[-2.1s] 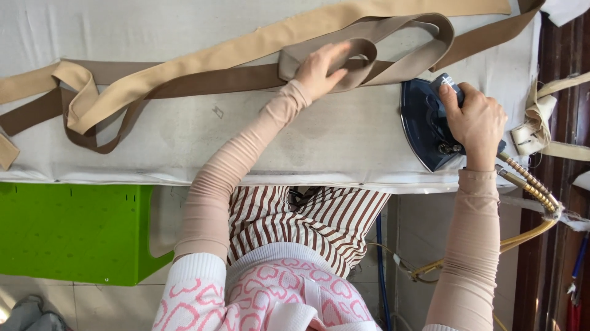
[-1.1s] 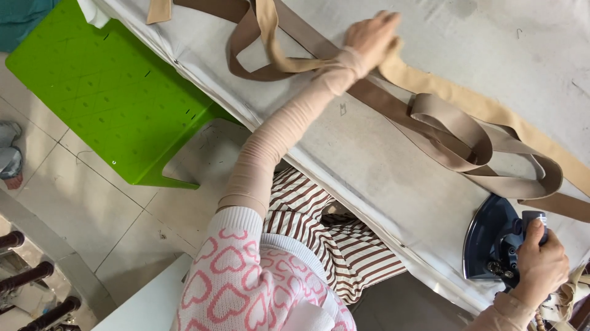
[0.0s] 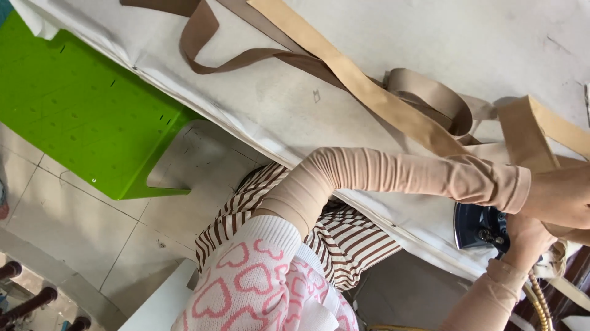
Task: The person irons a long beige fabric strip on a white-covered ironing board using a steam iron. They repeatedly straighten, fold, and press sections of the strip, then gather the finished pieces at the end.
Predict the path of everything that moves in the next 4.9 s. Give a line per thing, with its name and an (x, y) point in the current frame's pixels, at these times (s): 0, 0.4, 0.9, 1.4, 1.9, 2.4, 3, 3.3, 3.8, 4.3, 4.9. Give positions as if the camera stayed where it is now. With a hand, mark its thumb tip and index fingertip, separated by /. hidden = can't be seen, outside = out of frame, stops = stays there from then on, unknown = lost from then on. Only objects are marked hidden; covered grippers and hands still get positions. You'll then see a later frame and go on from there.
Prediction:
dark blue steam iron: (483, 225) (487, 214) (486, 213) (496, 207) (494, 207) (493, 206) (497, 207) (497, 206) (458, 187) (450, 140) (392, 117)
beige fabric strip: (527, 143) (472, 146) (476, 134) (490, 88) (494, 110) (512, 127) (529, 106) (530, 107) (375, 111) stops
dark brown fabric strip: (313, 67) (313, 67) (351, 44) (363, 28) (373, 26) stops
taupe fabric strip: (426, 92) (426, 92) (478, 73) (293, 8) (313, 11) stops
left hand: outside (422, 135)/(456, 107) (435, 95)/(453, 65) (439, 62)/(474, 48) (463, 121)/(479, 96) (558, 112)/(542, 116) (403, 49)/(423, 35) (399, 62)/(401, 61) (359, 92)/(361, 84) outside outside
right hand: (528, 193)/(527, 201) (523, 186)/(518, 201) (523, 189)/(519, 211) (531, 184)/(525, 206) (530, 183)/(525, 206) (530, 181)/(525, 203) (534, 180)/(528, 207) (536, 181)/(530, 203) (460, 180)/(478, 176) (461, 108)/(473, 132) (370, 99)/(396, 107)

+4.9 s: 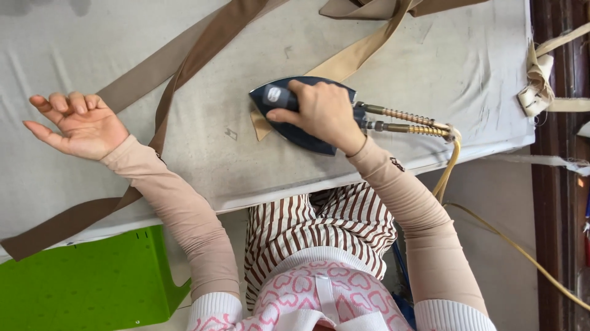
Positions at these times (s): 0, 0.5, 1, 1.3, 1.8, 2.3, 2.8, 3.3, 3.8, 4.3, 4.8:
dark blue steam iron: (300, 112) (336, 86) (333, 90) (277, 130) (333, 145) (429, 101) (435, 89) (433, 88) (431, 86) (432, 83) (440, 73)
beige fabric strip: (355, 55) (355, 55) (355, 55) (355, 55) (355, 55) (364, 71) (356, 74) (322, 86) (289, 86) (290, 72) (290, 70)
left hand: (31, 127)/(36, 100) (36, 129)/(38, 102) (26, 141)/(23, 113) (10, 163)/(1, 136) (197, 147)/(198, 142) (268, 128)/(270, 127) (268, 131)/(270, 129) (230, 125)/(228, 125) (191, 142)/(190, 139) (171, 148)/(173, 146) (176, 152)/(176, 147)
right hand: (268, 115)/(296, 98) (311, 63)/(345, 55) (311, 70)/(341, 55) (238, 141)/(272, 119) (302, 156)/(324, 135) (429, 59)/(443, 80) (437, 41)/(450, 67) (434, 40)/(453, 66) (435, 40)/(455, 66) (438, 35)/(449, 65) (450, 25)/(457, 53)

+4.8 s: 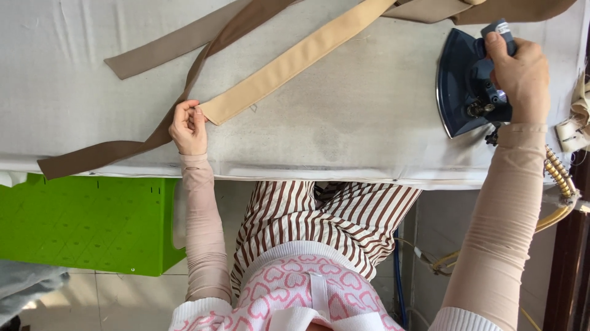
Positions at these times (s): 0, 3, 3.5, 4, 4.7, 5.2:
dark blue steam iron: (470, 83) hidden hidden (503, 66) (493, 71) (500, 73)
beige fabric strip: (313, 46) hidden hidden outside outside outside
dark brown fabric strip: (238, 26) hidden hidden outside outside outside
taupe fabric strip: (173, 44) (173, 44) outside outside outside outside

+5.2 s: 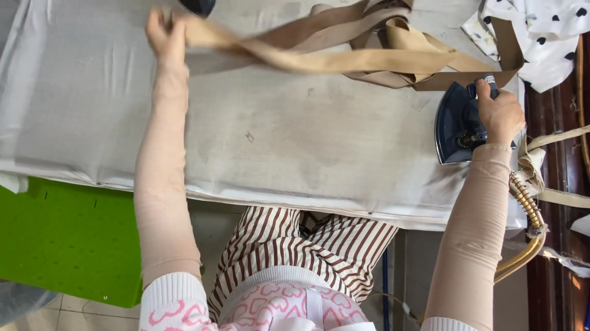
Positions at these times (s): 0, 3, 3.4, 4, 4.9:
dark blue steam iron: (463, 125) hidden (474, 123) (478, 122) (478, 120)
beige fabric strip: (406, 57) (319, 73) (396, 73) (406, 64) (408, 61)
dark brown fabric strip: (318, 23) (283, 38) (323, 16) (344, 9) (345, 7)
taupe fabric strip: (341, 34) (305, 48) (335, 32) (350, 27) (351, 26)
left hand: (177, 19)/(164, 27) (171, 84)/(164, 77) (179, 87)/(176, 79) (179, 85)/(172, 83) (178, 83)/(172, 84)

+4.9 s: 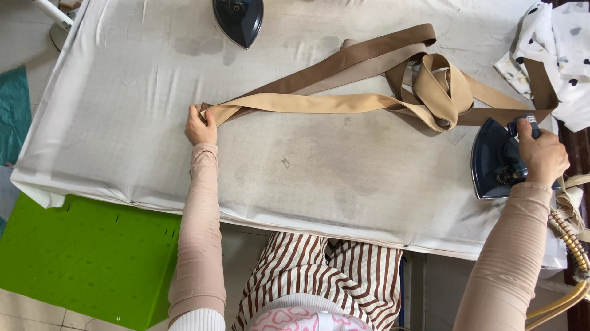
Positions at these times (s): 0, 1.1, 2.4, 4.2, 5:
dark blue steam iron: (500, 160) (499, 159) hidden (496, 158) (532, 162)
dark brown fabric strip: (372, 49) (369, 48) (356, 54) (361, 50) (376, 46)
taupe fabric strip: (376, 66) (374, 64) (365, 69) (368, 65) (374, 64)

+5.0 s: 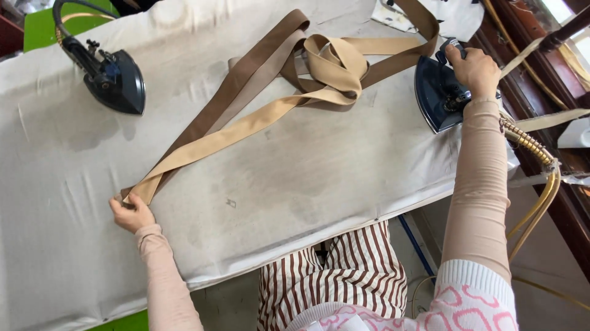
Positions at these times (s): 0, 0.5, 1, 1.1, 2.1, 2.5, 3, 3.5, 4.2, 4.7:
dark blue steam iron: (442, 93) (450, 95) (420, 130) stops
beige fabric strip: (332, 78) (332, 79) (325, 90) (320, 94) (319, 95) (303, 115) (299, 130) (299, 123) (313, 109) (312, 108)
dark brown fabric strip: (258, 55) (254, 61) (238, 74) (237, 78) (234, 78) (215, 99) (244, 134) (247, 131) (258, 125) (254, 126)
taupe fabric strip: (265, 72) (262, 77) (254, 85) (252, 87) (250, 88) (231, 108) (248, 114) (249, 107) (261, 96) (261, 99)
left hand: (129, 197)/(125, 198) (131, 195)/(126, 196) (134, 197)/(127, 195) (133, 199)/(126, 196) (133, 197)/(126, 196) (148, 226)/(156, 230) (281, 279)/(278, 272) (299, 293)/(300, 273) (299, 299)/(303, 287) (299, 299)/(296, 271)
right hand: (449, 44)/(465, 52) (467, 47)/(480, 35) (332, 177)/(337, 158) (304, 211)/(304, 193) (300, 252)/(294, 238) (297, 250)/(290, 241) (313, 270)/(283, 265) (318, 280)/(291, 260) (316, 249)/(310, 245) (309, 254)/(305, 245)

